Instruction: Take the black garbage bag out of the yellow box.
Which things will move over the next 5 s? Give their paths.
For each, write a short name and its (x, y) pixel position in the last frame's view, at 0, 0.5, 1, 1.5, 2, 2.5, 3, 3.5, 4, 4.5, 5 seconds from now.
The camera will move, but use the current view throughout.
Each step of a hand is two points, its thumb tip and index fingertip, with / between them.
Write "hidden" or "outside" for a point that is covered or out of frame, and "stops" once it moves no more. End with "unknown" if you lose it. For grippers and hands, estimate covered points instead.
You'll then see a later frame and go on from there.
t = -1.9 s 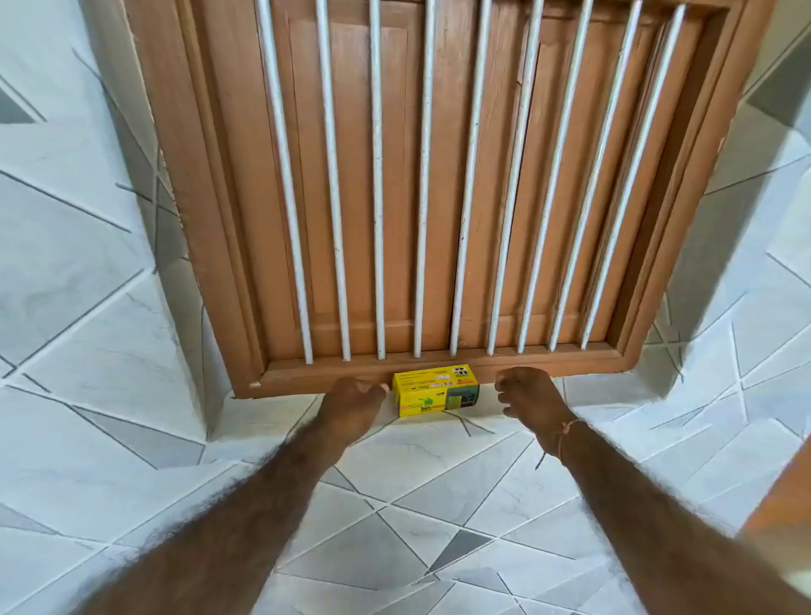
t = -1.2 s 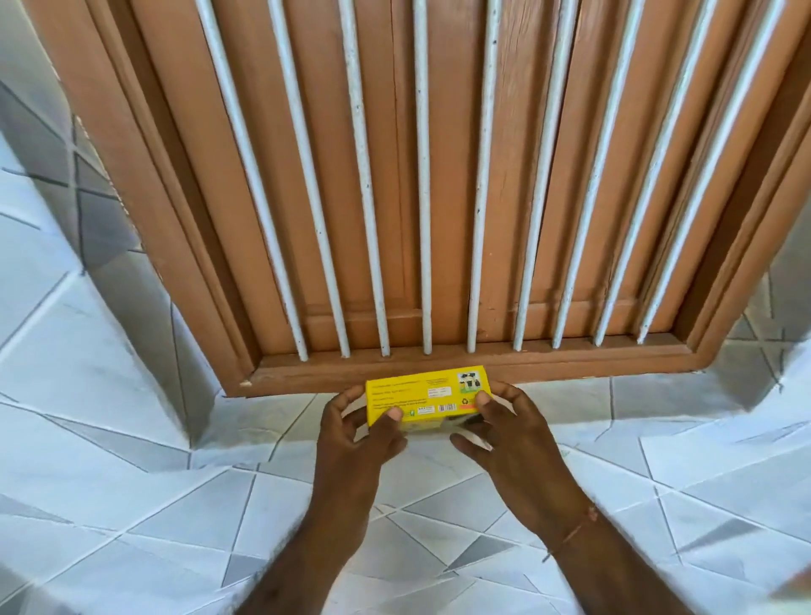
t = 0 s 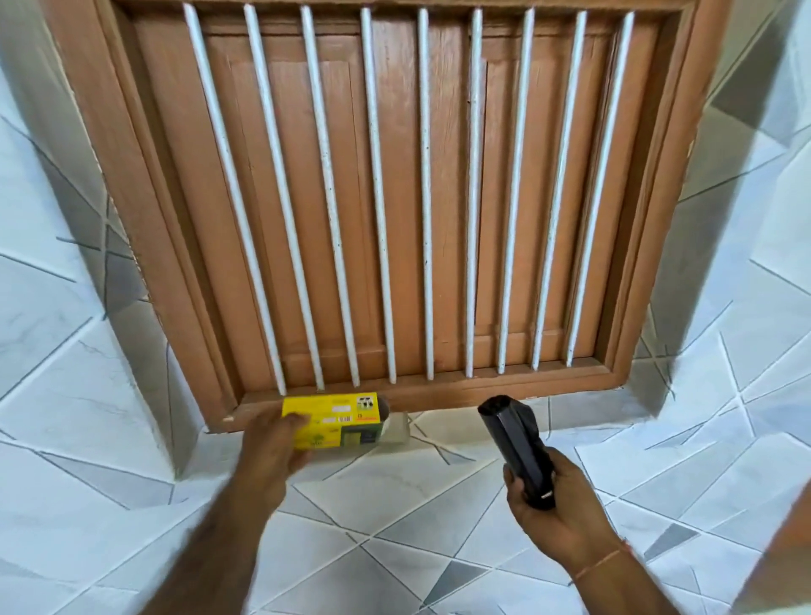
roll of black garbage bags: (518, 448) (480, 460) (453, 476) (498, 508) (482, 536) (526, 512) (533, 495) (536, 492) (506, 470) (489, 462) (482, 457)
black garbage bag: hidden hidden hidden (353, 449) (354, 573) (387, 516) (370, 525) (450, 542) (442, 534) (427, 524) (414, 545)
left hand: (308, 418)/(306, 408) (405, 411)/(385, 389) (418, 415)/(432, 421) (229, 398)/(240, 395) (435, 433)/(432, 418) (393, 441)/(377, 465) (353, 465)/(332, 477) (449, 462)/(450, 478) (441, 438)/(445, 461) (420, 428)/(427, 448) (430, 432)/(418, 457)
right hand: (524, 448)/(517, 447) (499, 437)/(505, 452) (467, 427)/(424, 437) (482, 442)/(482, 450) (429, 485)/(417, 469) (485, 490)/(465, 480) (484, 474)/(467, 452) (464, 443)/(477, 434) (453, 423)/(477, 425) (444, 411)/(461, 416) (434, 413)/(448, 408)

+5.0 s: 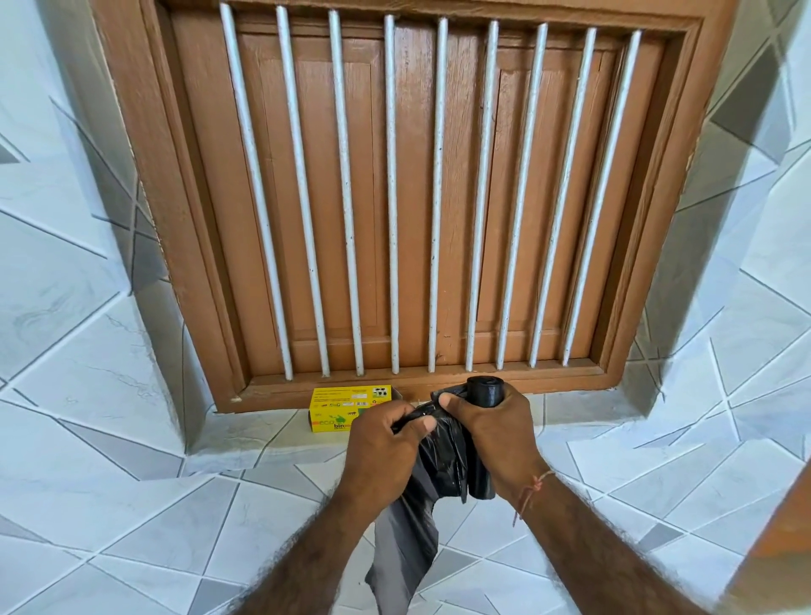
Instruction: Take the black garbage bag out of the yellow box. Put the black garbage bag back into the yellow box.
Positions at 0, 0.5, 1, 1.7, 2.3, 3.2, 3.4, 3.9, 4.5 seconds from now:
yellow cardboard box: (347, 407) (347, 407) (347, 407) (391, 402) (386, 407) (408, 395) (418, 385) stops
roll of black garbage bags: (479, 440) (468, 432) (495, 419) (502, 420) (485, 390) (452, 375) (427, 382) (417, 386) hidden
black garbage bag: (413, 517) (406, 517) (343, 536) (342, 504) (340, 506) (363, 501) (365, 496) (368, 495) (372, 504)
left hand: (431, 415)/(420, 437) (419, 410)/(407, 434) (365, 443)/(353, 451) (372, 416)/(398, 392) (375, 426)/(394, 389) (432, 424)/(419, 351) (436, 414)/(418, 337) (441, 416)/(425, 360) (450, 416)/(428, 350)
right hand: (437, 397)/(449, 394) (426, 391)/(440, 386) (494, 366)/(490, 372) (507, 415)/(514, 386) (489, 378)/(509, 365) (439, 381)/(456, 356) (459, 362)/(466, 319) (439, 372)/(451, 364) (429, 380)/(431, 380)

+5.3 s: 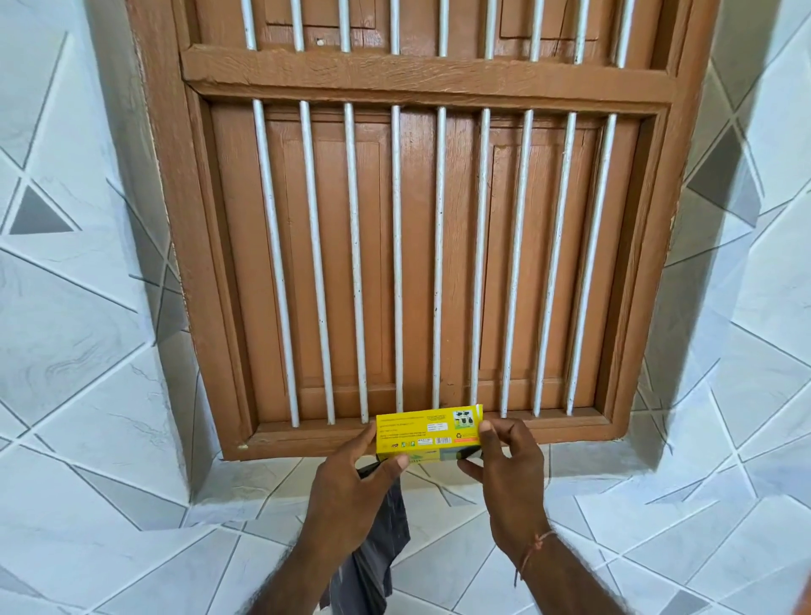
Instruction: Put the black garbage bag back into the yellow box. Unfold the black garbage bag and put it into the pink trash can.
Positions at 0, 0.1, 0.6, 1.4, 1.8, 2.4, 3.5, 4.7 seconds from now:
yellow cardboard box: (428, 432) (428, 432) (425, 449) (442, 455) stops
black garbage bag: (373, 558) (375, 555) (371, 558) (316, 520) (339, 525) outside hidden hidden
left hand: (407, 447)/(384, 414) (409, 448)/(385, 414) (401, 458)/(383, 424) (294, 392)/(311, 396) (338, 352)/(352, 345) outside unknown
right hand: (485, 424)/(477, 427) (482, 424)/(474, 425) (467, 447)/(464, 445) (383, 454)/(400, 435) (316, 553)/(333, 559) (423, 563)/(404, 572) unknown

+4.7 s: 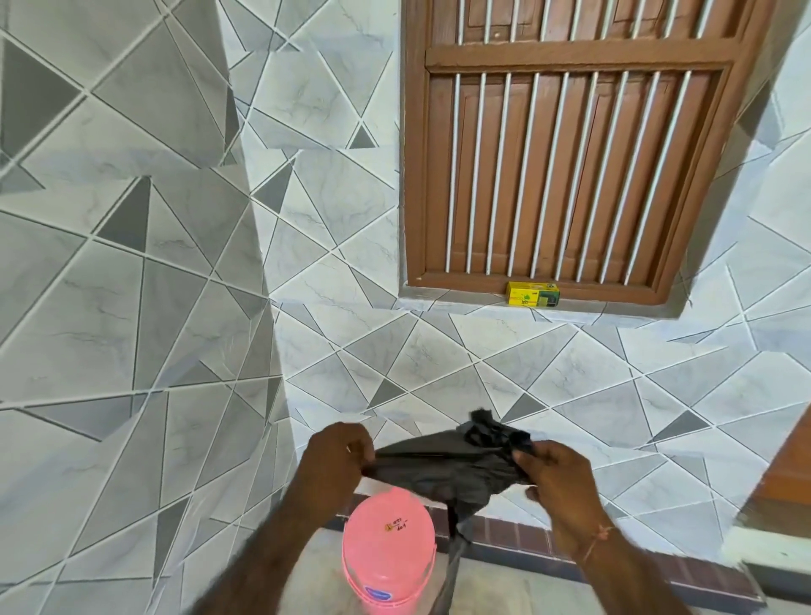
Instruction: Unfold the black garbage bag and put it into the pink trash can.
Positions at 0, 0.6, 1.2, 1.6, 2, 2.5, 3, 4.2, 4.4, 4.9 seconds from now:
black garbage bag: (452, 469) (424, 480) (417, 492) (435, 445) (443, 504) (452, 577) (454, 561) (349, 444) (341, 453) (333, 453)
left hand: (352, 459)/(374, 460) (361, 428)/(380, 431) (346, 437)/(343, 431) (318, 405)/(317, 396) unknown
right hand: (512, 459)/(516, 462) (471, 444)/(448, 418) (484, 451)/(481, 448) (549, 418)/(547, 409) unknown

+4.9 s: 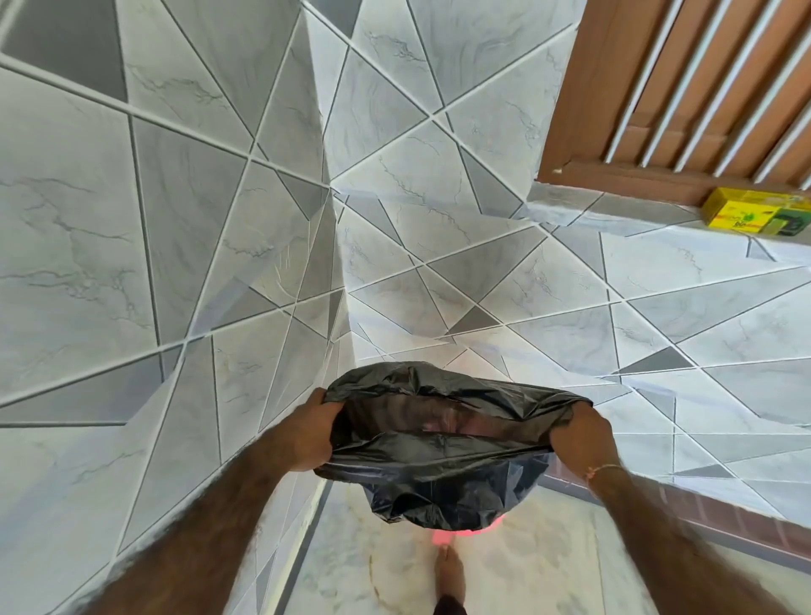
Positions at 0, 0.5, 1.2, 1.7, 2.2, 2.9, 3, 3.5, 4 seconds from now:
black garbage bag: (444, 441) (447, 469) (473, 415) (478, 432) (481, 439) (463, 488) (463, 496) (462, 469) (462, 465)
left hand: (337, 436)/(345, 393) (366, 453)/(372, 429) (432, 417)/(423, 393) (445, 446)/(451, 415) (458, 453)/(467, 426) (430, 512)/(411, 496) (428, 518)/(414, 509) (412, 450)/(411, 447) (438, 417)/(426, 429)
right hand: (564, 428)/(563, 421) (546, 454)/(545, 446) (541, 441)/(541, 434) (517, 458)/(515, 451) (509, 461)/(510, 457) (507, 525)/(522, 515) (504, 527)/(524, 523) (523, 470)/(518, 468) (505, 439)/(503, 448)

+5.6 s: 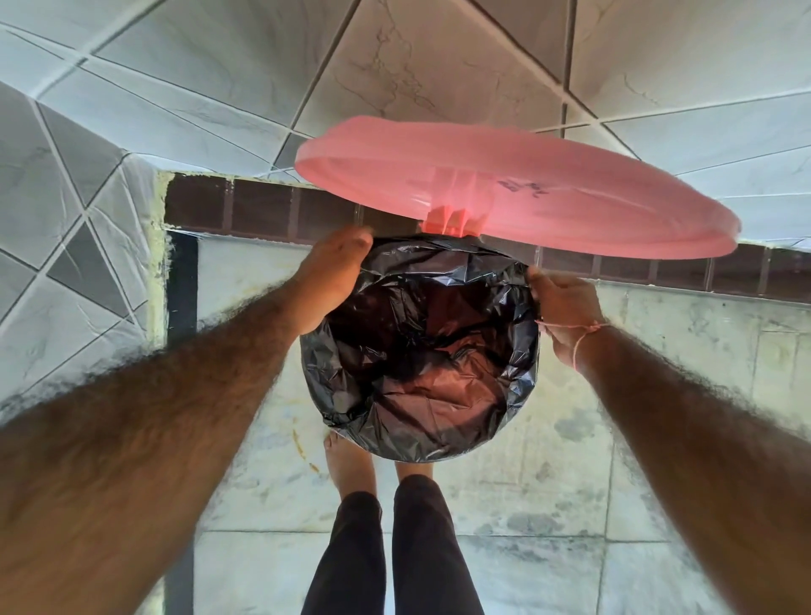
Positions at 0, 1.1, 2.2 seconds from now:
pink trash can lid: (513, 188) (513, 188) (432, 372)
left hand: (370, 233)/(384, 250) (275, 324)/(297, 347) (334, 334)/(338, 333)
right hand: (528, 267)/(516, 286) (550, 381)/(540, 389) (537, 373)/(532, 337)

